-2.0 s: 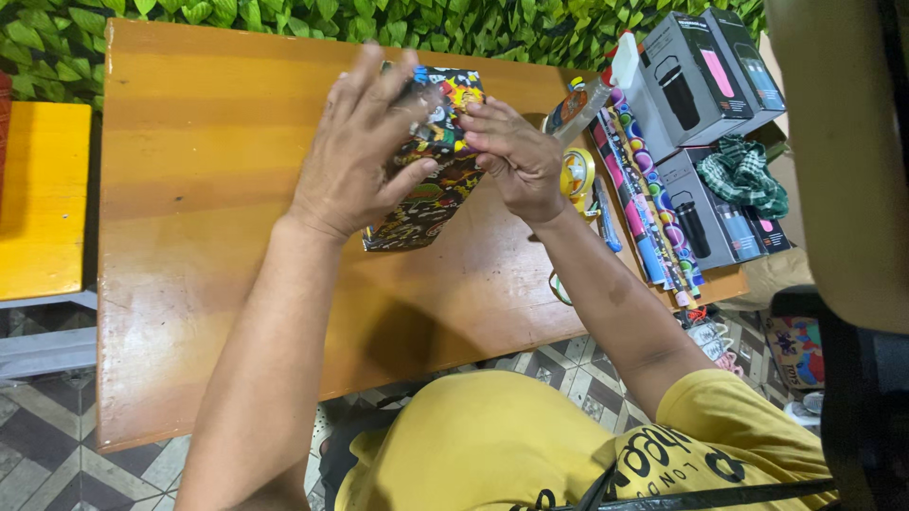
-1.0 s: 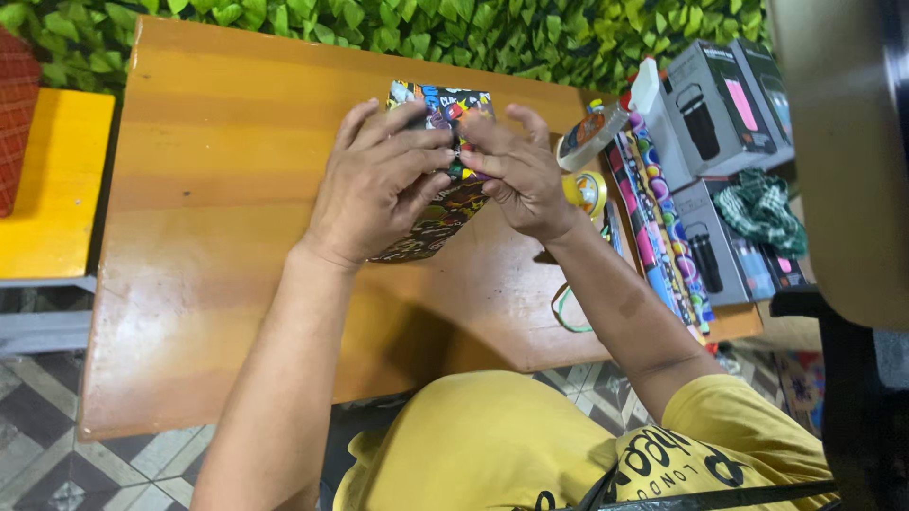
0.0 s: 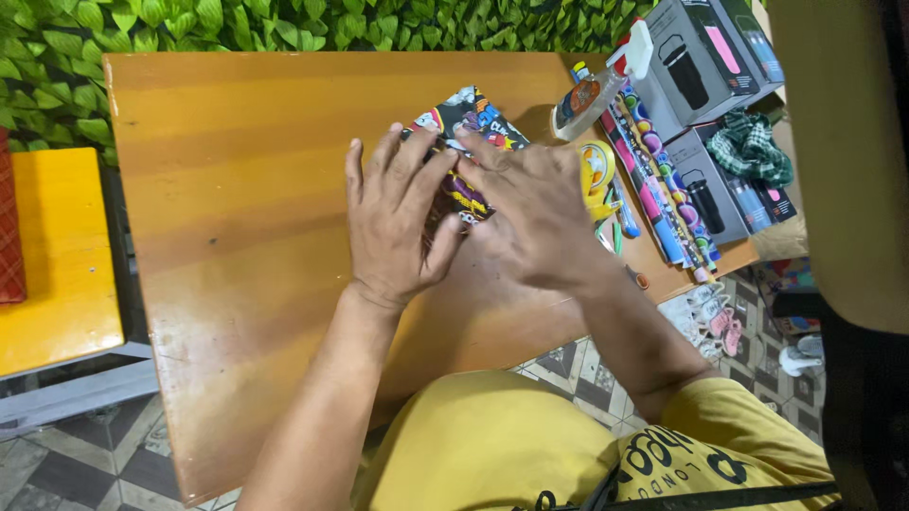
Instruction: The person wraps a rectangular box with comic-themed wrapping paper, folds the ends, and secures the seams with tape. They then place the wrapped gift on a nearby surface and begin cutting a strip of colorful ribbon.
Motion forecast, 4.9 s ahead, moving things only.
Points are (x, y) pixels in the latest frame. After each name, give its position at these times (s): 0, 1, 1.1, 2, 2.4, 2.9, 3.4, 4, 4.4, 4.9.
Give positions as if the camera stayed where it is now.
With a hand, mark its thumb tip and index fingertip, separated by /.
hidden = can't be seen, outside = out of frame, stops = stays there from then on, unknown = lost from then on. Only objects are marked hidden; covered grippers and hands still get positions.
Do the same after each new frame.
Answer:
box wrapped in black comic-print paper: (463, 168) (465, 183) (465, 182) (459, 192) (444, 178) (419, 183) (431, 190) (455, 172) (447, 164) (450, 176)
left hand: (464, 213)/(449, 152) (460, 214)/(439, 132) (461, 211)/(444, 141) (470, 221)/(440, 171) (429, 184)/(419, 151) (418, 194)/(394, 156) (397, 137)/(379, 138) (413, 129)/(405, 146) (401, 138)/(392, 141) (434, 164)/(442, 116)
right hand: (473, 226)/(465, 166) (493, 204)/(464, 143) (489, 202)/(459, 148) (480, 222)/(473, 146) (457, 215)/(436, 139) (443, 154)/(379, 109) (385, 133)/(376, 118) (415, 101)/(403, 99) (424, 82)/(425, 91) (475, 97)/(453, 99)

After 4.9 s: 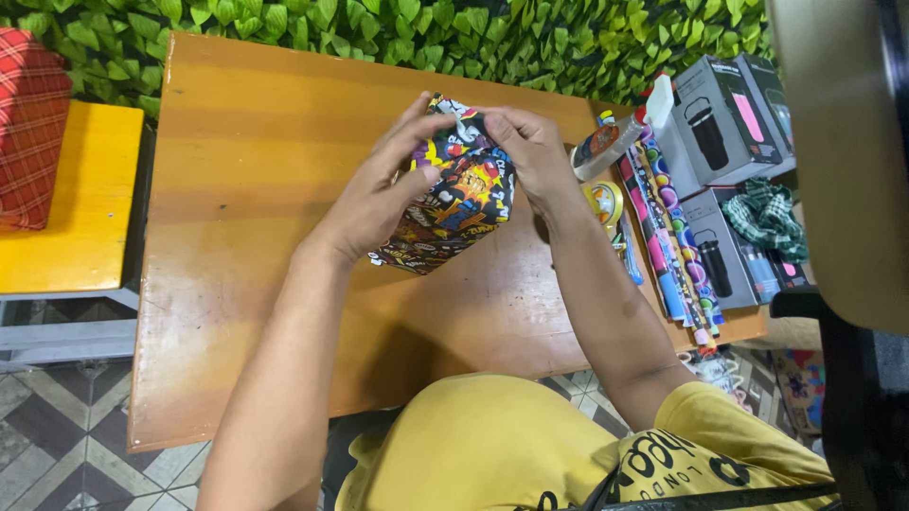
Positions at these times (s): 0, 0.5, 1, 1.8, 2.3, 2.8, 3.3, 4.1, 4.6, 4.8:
box wrapped in black comic-print paper: (452, 187) (493, 203) (589, 173) (609, 200) (615, 202) (615, 205) (620, 206) (601, 194) (565, 208) (563, 202)
left hand: (435, 172)/(451, 127) (494, 237)/(501, 178) (585, 232)/(594, 175) (605, 248)/(610, 194) (612, 246)/(616, 193) (614, 246)/(617, 195) (617, 260)/(622, 207) (592, 268)/(594, 173) (618, 256)/(631, 225) (612, 255)/(626, 226)
right hand: (489, 116)/(468, 115) (528, 158)/(510, 145) (659, 228)/(646, 228) (625, 247)/(621, 250) (642, 263)/(633, 263) (617, 275)/(610, 280) (610, 283)/(606, 283) (689, 224)/(676, 231) (671, 246)/(666, 248) (647, 251)/(645, 253)

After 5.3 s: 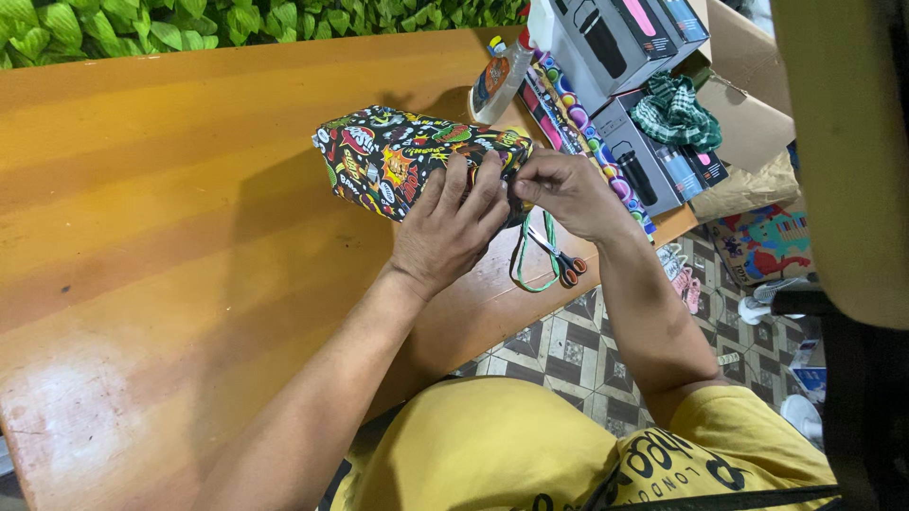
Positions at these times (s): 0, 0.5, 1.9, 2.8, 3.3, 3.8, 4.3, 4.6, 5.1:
box wrapped in black comic-print paper: (422, 165) (418, 162) (334, 154) (319, 141) (311, 140) (423, 170) (432, 144) (412, 140) (433, 152)
left hand: (491, 209)/(492, 183) (482, 210)/(499, 183) (400, 208)/(397, 152) (369, 207)/(360, 114) (397, 199)/(351, 109) (441, 215)/(408, 131) (433, 207)/(427, 109) (441, 200)/(448, 110) (477, 191)/(499, 137)
right hand: (515, 187)/(517, 191) (510, 184)/(514, 184) (416, 157)/(419, 121) (398, 117)/(390, 92) (407, 100)/(390, 80) (430, 93)/(421, 76) (500, 103)/(486, 77) (561, 155)/(555, 159) (528, 179)/(521, 193)

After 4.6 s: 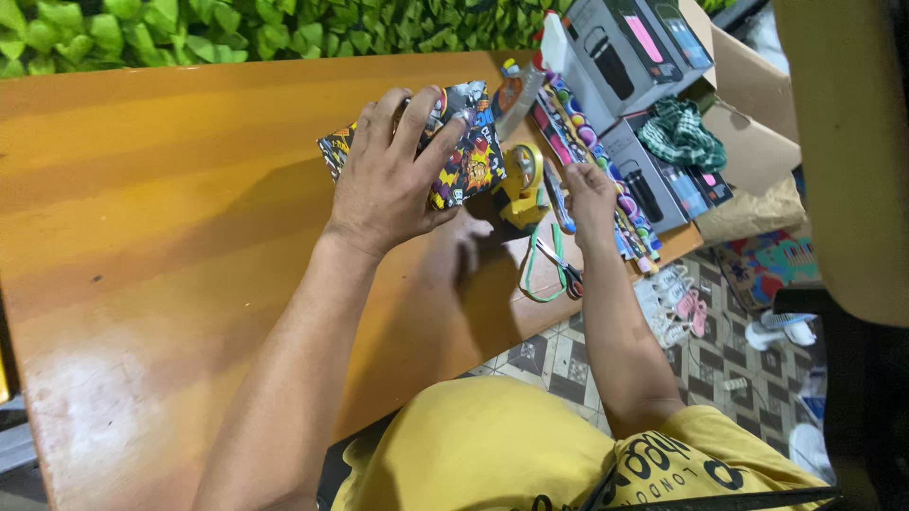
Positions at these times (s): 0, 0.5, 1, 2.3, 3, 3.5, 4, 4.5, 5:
box wrapped in black comic-print paper: (423, 148) (444, 160) (443, 155) (404, 142) (390, 146) (385, 146) (390, 153) (393, 164) (250, 178)
left hand: (450, 206)/(459, 119) (485, 198)/(508, 146) (480, 219)/(497, 142) (457, 191)/(480, 159) (439, 203)/(468, 182) (433, 209)/(462, 197) (423, 214)/(459, 181) (446, 215)/(411, 85) (255, 208)/(114, 124)
right hand: (569, 165)/(562, 168) (534, 188)/(528, 202) (546, 195)/(538, 199) (542, 198)/(541, 199) (475, 182)/(474, 184) (469, 184)/(482, 195) (478, 180)/(477, 142) (473, 151)/(446, 96) (310, 135)/(324, 119)

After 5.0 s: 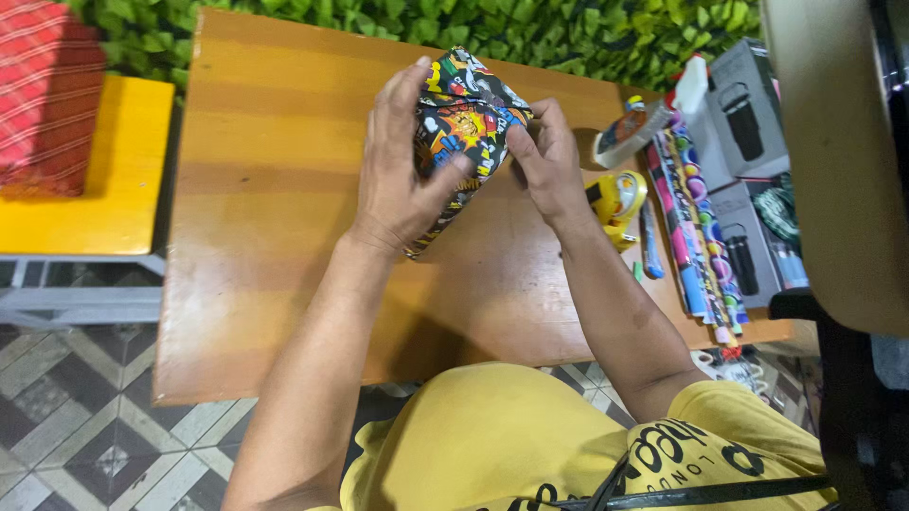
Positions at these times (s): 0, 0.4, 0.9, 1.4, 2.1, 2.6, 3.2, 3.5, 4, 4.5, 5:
box wrapped in black comic-print paper: (460, 142) (412, 144) (481, 160) (434, 219) (456, 222) (464, 227) (432, 202) (435, 202) (444, 203) (445, 216) (448, 219)
left hand: (465, 163)/(419, 71) (448, 203)/(405, 106) (448, 229)/(446, 133) (446, 210)/(412, 158) (368, 202)/(349, 174) (379, 166)/(374, 151) (451, 177)/(436, 123) (447, 186)/(428, 136) (378, 164)/(354, 147) (387, 181)/(371, 161) (384, 206)/(386, 181)
right hand: (511, 125)/(517, 117) (440, 171)/(427, 97) (580, 180)/(572, 114) (464, 202)/(466, 152) (553, 177)/(529, 154) (546, 167)/(523, 152) (467, 186)/(469, 152) (457, 191)/(464, 152) (539, 180)/(519, 164) (525, 193)/(517, 178) (548, 224)/(524, 224)

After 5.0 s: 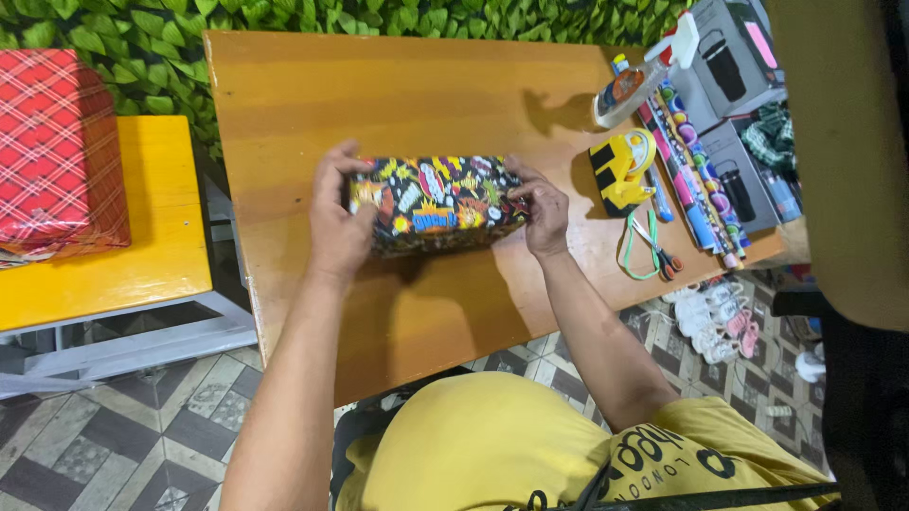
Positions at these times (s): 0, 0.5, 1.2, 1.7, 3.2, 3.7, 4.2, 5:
box wrapped in black comic-print paper: (435, 202) (415, 203) (400, 198) (456, 196) (436, 190) (411, 165) (189, 98) outside
left hand: (366, 200)/(363, 173) (431, 198)/(396, 154) (304, 166)/(277, 153) (345, 158)/(348, 145) (353, 146)/(333, 144) (337, 170)/(276, 135) (120, 155)/(80, 151) outside
right hand: (538, 189)/(512, 192) (435, 211)/(424, 158) (494, 138)/(464, 123) (572, 146)/(524, 131) (513, 164)/(506, 169) (493, 139)/(505, 100) (279, 77)/(332, 34) outside

